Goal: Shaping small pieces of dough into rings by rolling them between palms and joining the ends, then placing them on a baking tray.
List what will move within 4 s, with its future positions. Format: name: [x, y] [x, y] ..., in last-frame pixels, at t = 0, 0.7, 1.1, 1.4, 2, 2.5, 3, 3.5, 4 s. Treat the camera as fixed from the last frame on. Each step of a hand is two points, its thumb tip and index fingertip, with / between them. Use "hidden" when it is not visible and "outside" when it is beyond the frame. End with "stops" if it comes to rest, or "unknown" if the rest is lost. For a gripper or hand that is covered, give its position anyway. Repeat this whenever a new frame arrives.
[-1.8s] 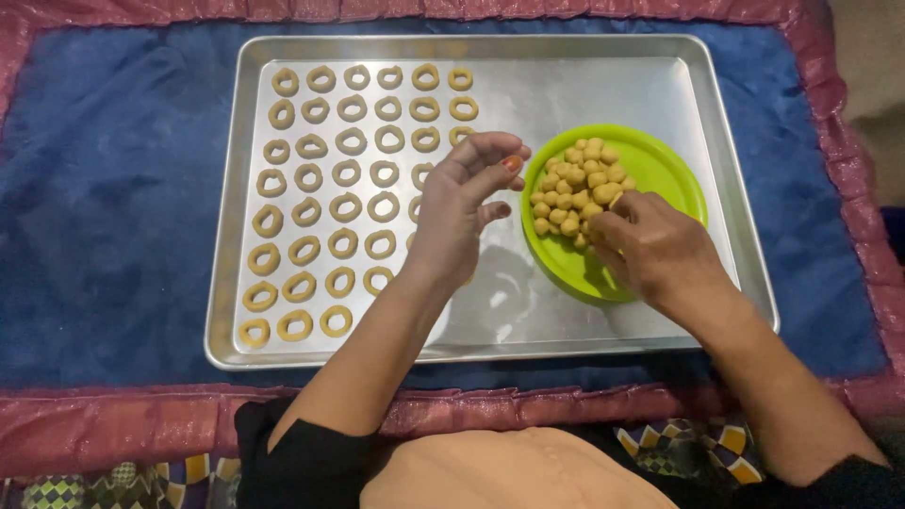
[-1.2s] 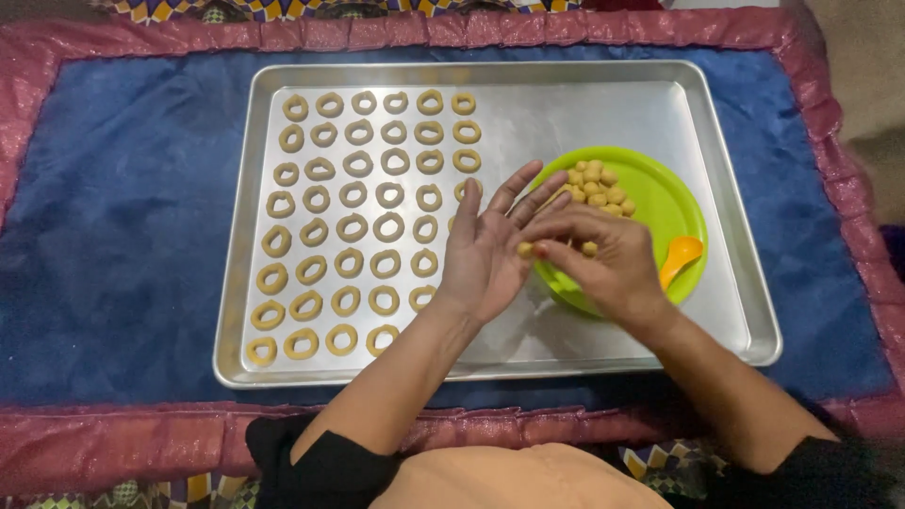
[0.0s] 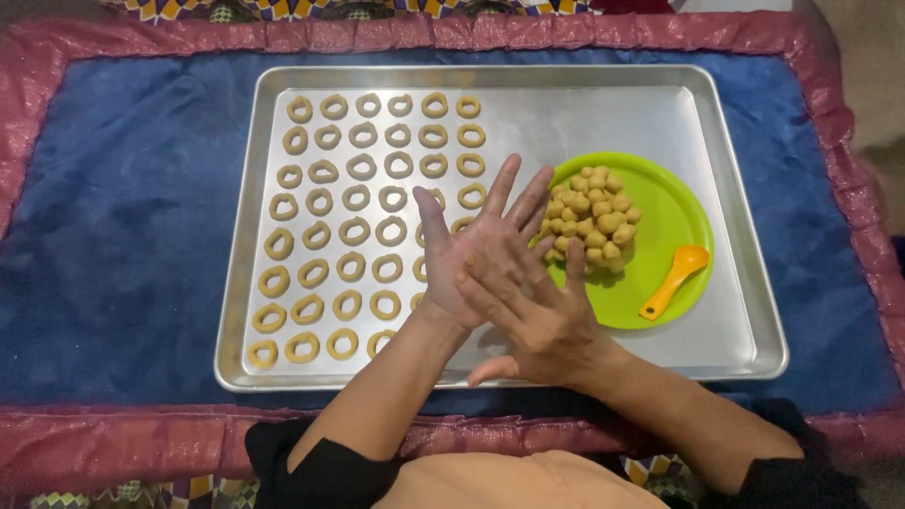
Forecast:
left hand: [416, 189]/[518, 156] [416, 187]/[521, 159] [419, 188]/[527, 161] [421, 186]/[537, 162] [414, 187]/[519, 159] [419, 186]/[535, 164] [419, 187]/[527, 164] [425, 189]/[542, 171] [424, 187]/[534, 168]
right hand: [459, 376]/[458, 276] [464, 368]/[462, 264] [476, 325]/[492, 222] [494, 307]/[525, 192] [470, 324]/[486, 223] [480, 355]/[476, 244] [473, 328]/[485, 225] [481, 349]/[482, 242] [472, 336]/[481, 230]

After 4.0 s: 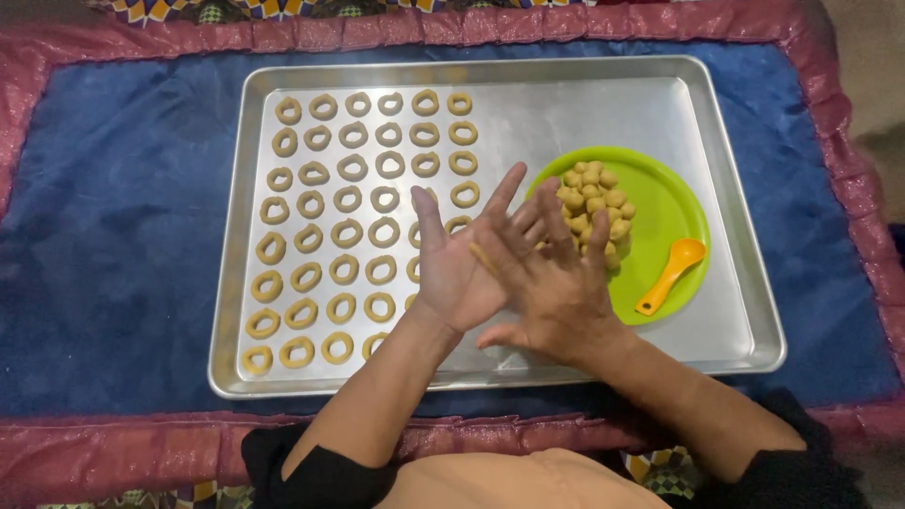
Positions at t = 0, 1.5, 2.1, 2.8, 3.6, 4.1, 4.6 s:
small yellow dough piece: [482, 256] [498, 278] [484, 271] [520, 271] [543, 231] [548, 251] [529, 256]
left hand: [415, 187]/[525, 166] [422, 187]/[545, 175] [424, 187]/[536, 172] [516, 212]/[556, 221] [514, 215]/[502, 206] [532, 242]/[532, 227] [519, 241]/[523, 225]
right hand: [466, 336]/[474, 229] [486, 336]/[497, 214] [468, 346]/[478, 237] [534, 245]/[537, 233] [577, 237]/[570, 210] [560, 233]/[569, 210] [528, 239]/[529, 227]

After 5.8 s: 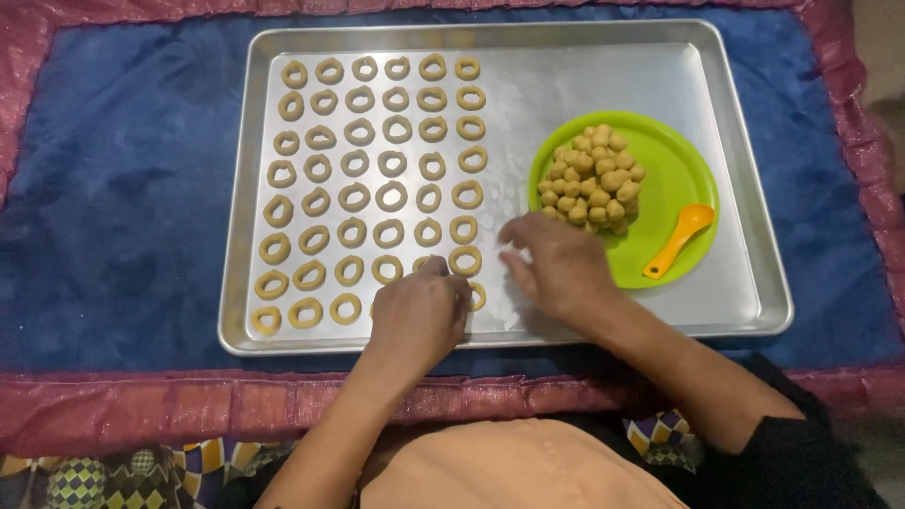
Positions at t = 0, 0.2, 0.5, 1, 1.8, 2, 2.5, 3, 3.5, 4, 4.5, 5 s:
small yellow dough piece: hidden hidden hidden [619, 170] [521, 202] [525, 200] [489, 228] [495, 226] [514, 219] hidden hidden hidden
left hand: [453, 298]/[460, 298] [474, 265]/[478, 246] [552, 175]/[550, 152] [537, 168]/[548, 151] [524, 182]/[530, 137] [522, 170]/[534, 129] [432, 155]/[511, 109] [419, 159]/[531, 111] [425, 148]/[548, 116] [424, 146]/[540, 116] [417, 142]/[532, 109] [418, 149]/[536, 117]
right hand: [509, 258]/[507, 241] [618, 184]/[627, 170] [598, 203]/[618, 188] [612, 170]/[627, 142] [578, 204]/[583, 189] [562, 201]/[563, 155] [461, 351]/[486, 230] [471, 325]/[505, 205] [481, 286]/[522, 166] [474, 346]/[473, 234] [462, 356]/[465, 238] [474, 325]/[481, 214]

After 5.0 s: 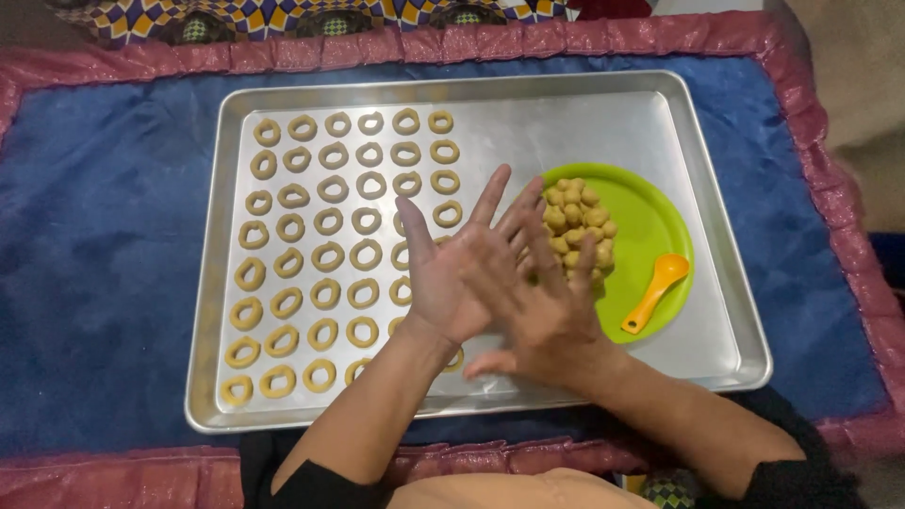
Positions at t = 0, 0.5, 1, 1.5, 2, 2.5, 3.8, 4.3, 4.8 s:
small yellow dough piece: hidden hidden [503, 267] [498, 267] [494, 267] [490, 266] [474, 255] [499, 271] [502, 248]
left hand: [399, 197]/[509, 166] [401, 191]/[507, 163] [399, 193]/[524, 166] [406, 193]/[514, 167] [409, 193]/[522, 173] [413, 192]/[528, 176] [414, 188]/[528, 171] [434, 192]/[548, 179] [509, 210]/[525, 213]
right hand: [458, 366]/[461, 257] [450, 411]/[444, 292] [495, 318]/[506, 199] [450, 391]/[446, 282] [455, 368]/[451, 262] [475, 343]/[478, 227] [458, 344]/[469, 232] [501, 270]/[492, 221] [526, 221]/[526, 178]

